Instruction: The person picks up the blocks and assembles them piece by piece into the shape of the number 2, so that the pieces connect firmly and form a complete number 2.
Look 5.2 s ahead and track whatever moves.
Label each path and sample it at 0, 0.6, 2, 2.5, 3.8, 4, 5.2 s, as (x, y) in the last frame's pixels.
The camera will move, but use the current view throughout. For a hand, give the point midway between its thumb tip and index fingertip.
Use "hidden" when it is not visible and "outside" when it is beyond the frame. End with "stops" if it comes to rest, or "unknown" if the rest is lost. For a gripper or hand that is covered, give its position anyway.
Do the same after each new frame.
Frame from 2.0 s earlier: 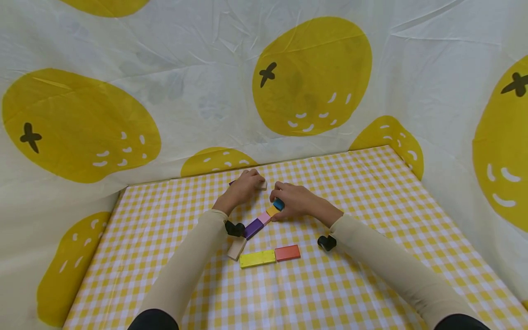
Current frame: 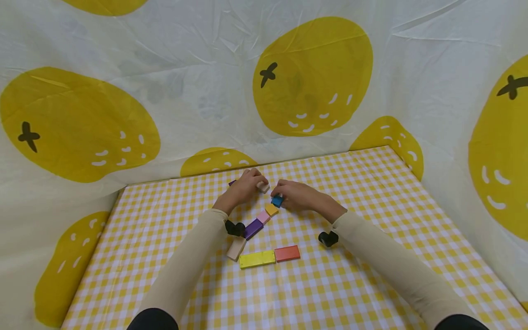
left hand: (267, 185) (272, 186) (277, 186) (252, 175) (246, 186) stops
right hand: (281, 203) (282, 203) (285, 191) (282, 190) (276, 190) (277, 192) (277, 198)

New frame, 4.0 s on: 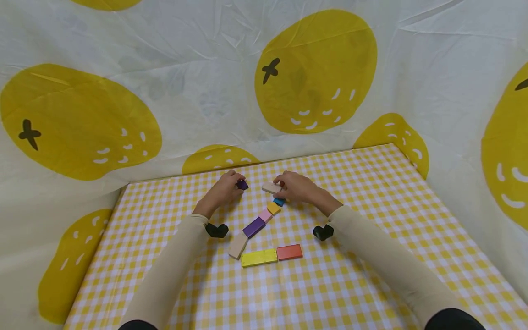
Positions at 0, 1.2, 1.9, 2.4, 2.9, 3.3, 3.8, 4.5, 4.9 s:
right hand: (279, 190) (279, 197) (278, 194) (277, 195) (277, 193) (276, 192) (275, 192) (275, 189) (270, 184)

